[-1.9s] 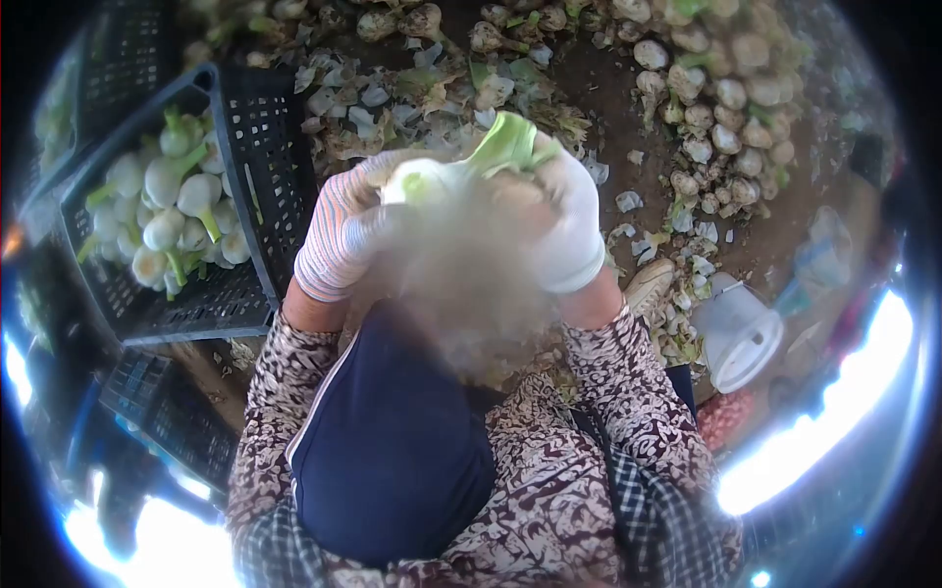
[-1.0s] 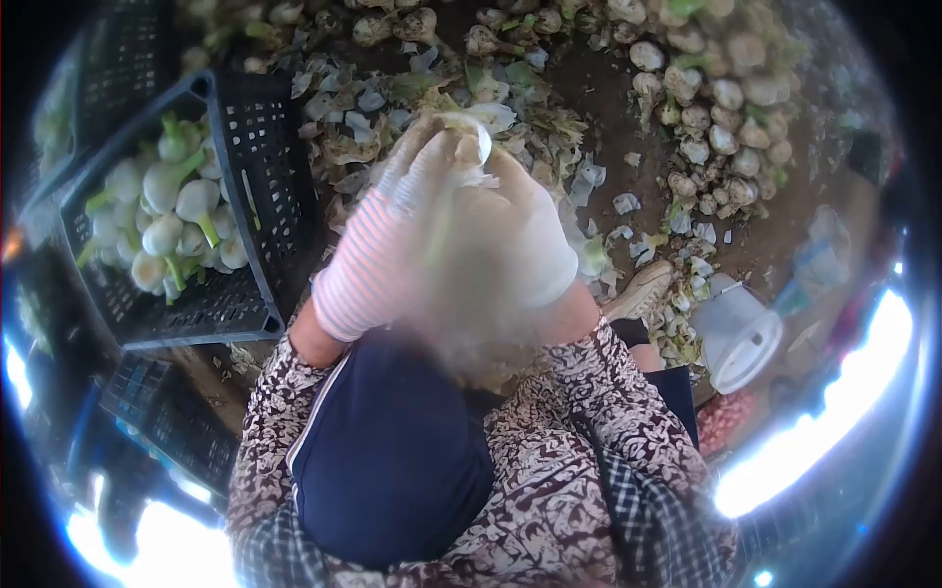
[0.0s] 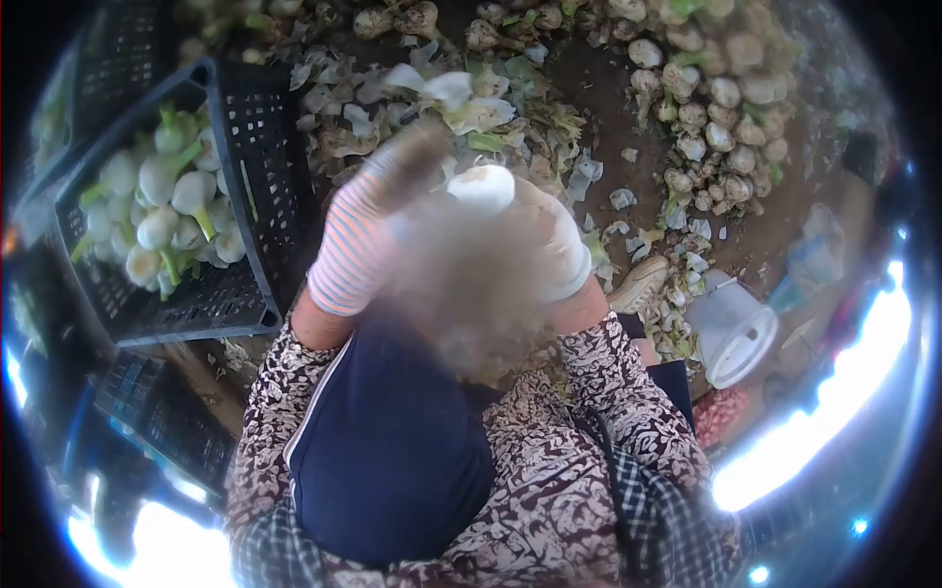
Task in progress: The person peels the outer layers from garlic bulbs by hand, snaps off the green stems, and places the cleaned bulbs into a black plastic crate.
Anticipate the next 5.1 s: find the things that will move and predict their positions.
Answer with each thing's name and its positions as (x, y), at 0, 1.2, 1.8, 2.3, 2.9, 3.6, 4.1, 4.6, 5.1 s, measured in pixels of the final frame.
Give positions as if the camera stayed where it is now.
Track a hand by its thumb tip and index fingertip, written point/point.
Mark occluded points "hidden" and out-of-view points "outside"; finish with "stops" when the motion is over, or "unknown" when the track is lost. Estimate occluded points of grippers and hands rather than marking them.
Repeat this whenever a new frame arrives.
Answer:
garlic bulb with green stem: hidden (468, 151) (451, 181) (437, 182) (425, 175) (450, 198) (441, 172) (438, 167) (278, 130)
left hand: (431, 188)/(426, 138) (445, 197)/(439, 126) (467, 223)/(438, 145) (440, 215)/(438, 147) (439, 193)/(415, 127) (476, 216)/(447, 148) (420, 172)/(419, 140) (420, 175)/(418, 144) (197, 171)/(237, 105)
right hand: (502, 205)/(473, 170) (464, 151)/(464, 115) (491, 171)/(462, 146) (489, 188)/(461, 164) (471, 188)/(464, 148) (509, 155)/(513, 124) (500, 160)/(498, 157) (468, 189)/(469, 166) (493, 177)/(472, 133)

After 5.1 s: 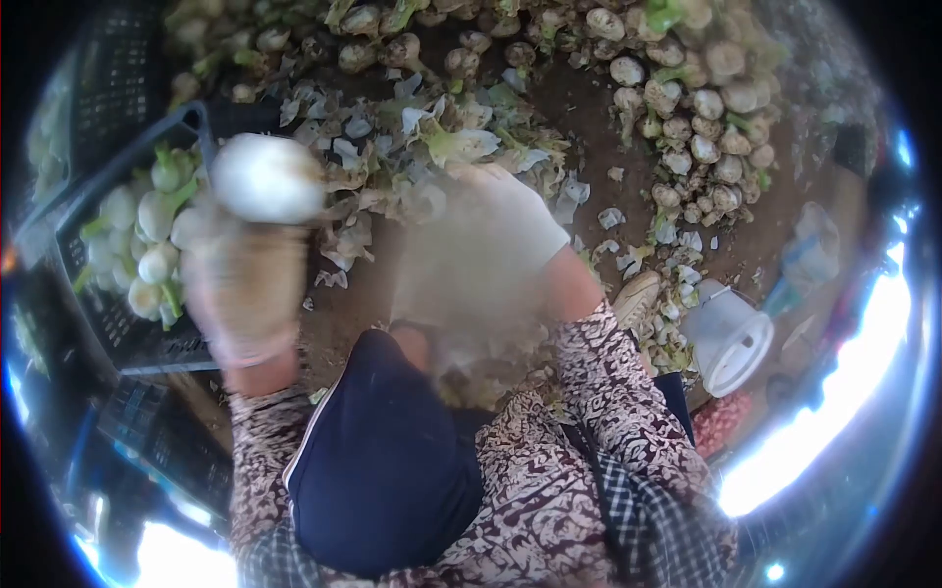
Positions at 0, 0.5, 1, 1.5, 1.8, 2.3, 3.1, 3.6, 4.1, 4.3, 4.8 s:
garlic bulb with green stem: (462, 63) (428, 107) (423, 199) (416, 215) (412, 225) (438, 256) (445, 218) (449, 233) (452, 247) (361, 195) hidden
left hand: (195, 221)/(228, 155) (381, 188)/(337, 125) (425, 244)/(391, 167) (434, 256)/(388, 165) (380, 218)/(388, 178) (442, 290)/(418, 180) (403, 222)/(401, 209) (305, 150)/(336, 174) (314, 178)/(350, 168) (355, 199)/(354, 160) (306, 186)/(320, 144)
right hand: (478, 208)/(457, 166) (442, 112)/(431, 98) (423, 220)/(414, 171) (435, 217)/(413, 179) (442, 217)/(422, 192) (478, 174)/(476, 134) (461, 239)/(450, 183) (460, 257)/(425, 200) (442, 269)/(417, 205) (440, 224)/(427, 123) (516, 87)/(520, 61)

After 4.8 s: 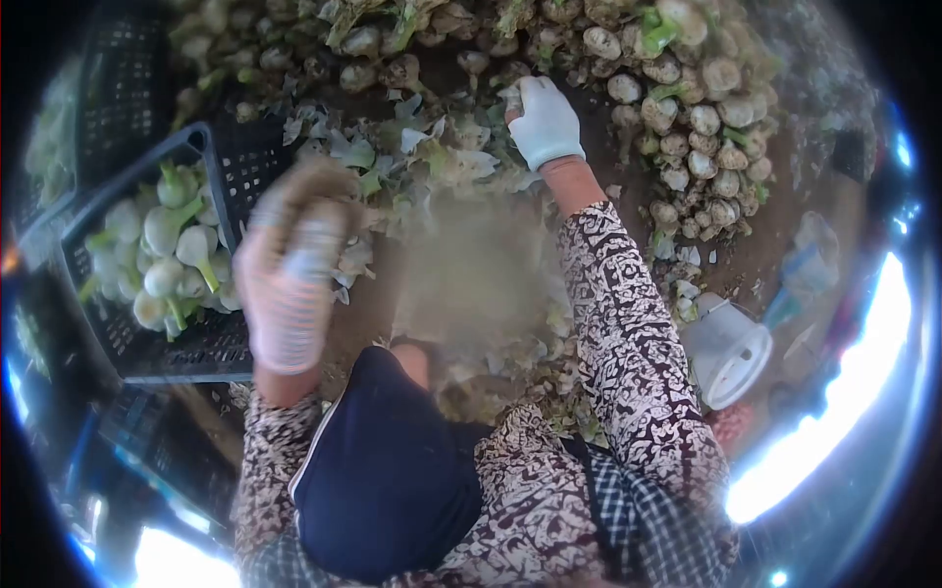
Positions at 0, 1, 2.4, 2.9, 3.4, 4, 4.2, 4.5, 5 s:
garlic bulb with green stem: (517, 76) (518, 78) (423, 247) (434, 257) (449, 240) (444, 239) (436, 229) (438, 242) (415, 211)
left hand: (309, 213)/(323, 172) (410, 225)/(410, 199) (417, 250)/(414, 215) (448, 291)/(425, 211) (424, 262)/(423, 212) (402, 238)/(412, 233) (403, 226)/(406, 224) (413, 238)/(408, 223) (350, 187)/(367, 184)
right hand: (514, 108)/(519, 81) (511, 93)/(513, 70) (466, 241)/(443, 215) (462, 215)/(455, 193) (458, 264)/(454, 204) (453, 256)/(444, 204) (438, 247)/(439, 203) (441, 262)/(444, 206) (445, 264)/(430, 207)

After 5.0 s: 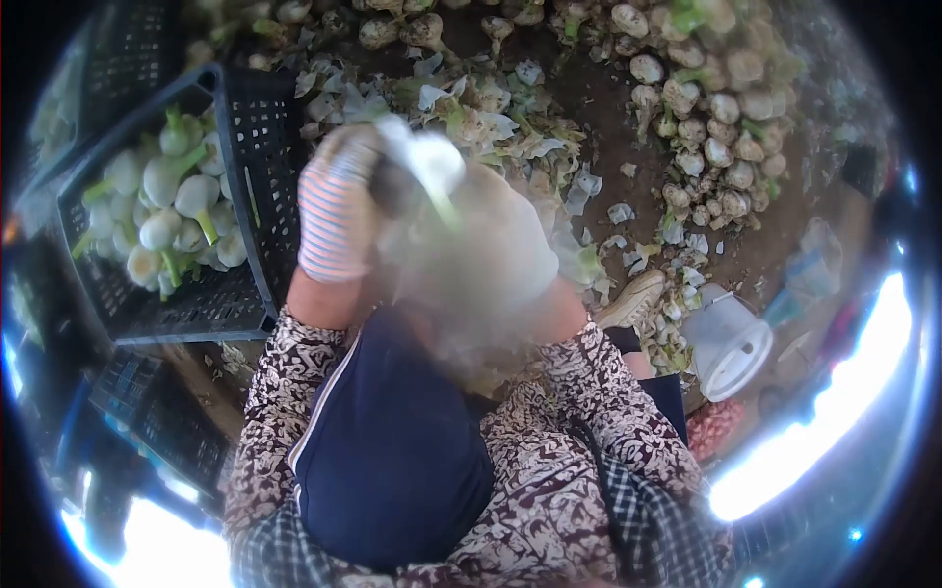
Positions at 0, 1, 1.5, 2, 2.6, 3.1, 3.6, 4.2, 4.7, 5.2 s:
garlic bulb with green stem: (434, 160) (405, 168) (390, 172) (436, 198) (422, 188) hidden hidden hidden hidden hidden
garlic bulb with green stem: (422, 31) (422, 31) (422, 31) (422, 31) (422, 31) (422, 31) (434, 24) (406, 140) (433, 173) (421, 172)
left hand: (367, 132)/(385, 132) (373, 176)/(367, 159) (385, 175)/(389, 153) (341, 153)/(368, 138) (391, 173)/(392, 159) (299, 161)/(301, 112) (257, 136)/(271, 97) (430, 182)/(388, 110) (438, 220)/(403, 141) (431, 190)/(402, 135)
right hand: (459, 222)/(448, 162) (387, 112)/(383, 101) (407, 204)/(405, 158) (443, 230)/(425, 194) (423, 241)/(417, 215) (439, 186)/(421, 131) (445, 46)/(424, 28) (435, 148)/(422, 113) (454, 197)/(436, 157) (464, 192)/(459, 154)

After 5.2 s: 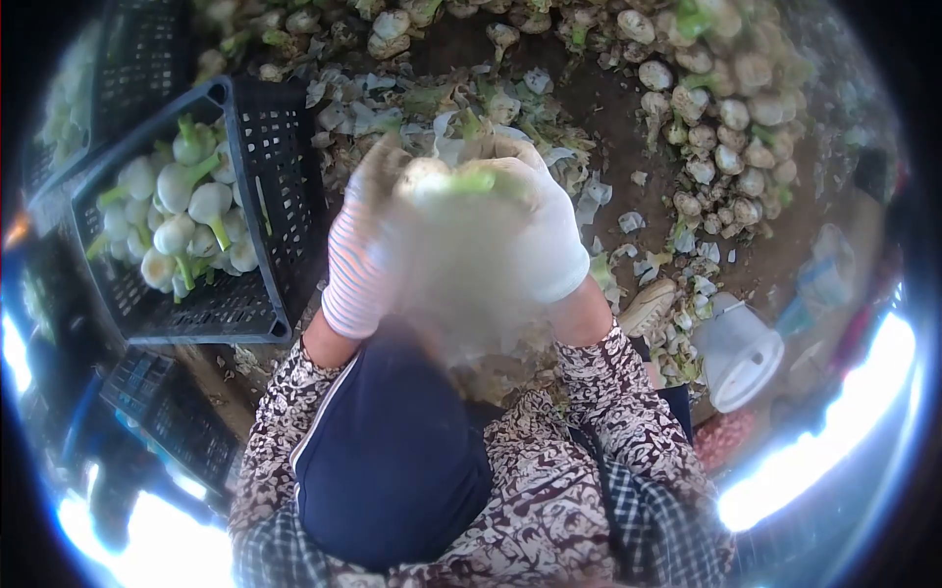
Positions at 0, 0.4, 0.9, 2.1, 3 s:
garlic bulb with green stem: (425, 184) (434, 201) (424, 219) (443, 194) hidden
left hand: (434, 202)/(408, 147) (430, 215)/(413, 145) (401, 209)/(420, 174) (431, 219)/(427, 169) (157, 280)/(125, 247)
right hand: (468, 203)/(463, 166) (483, 201)/(476, 178) (485, 154)/(493, 145) (475, 213)/(477, 187) (518, 70)/(498, 49)

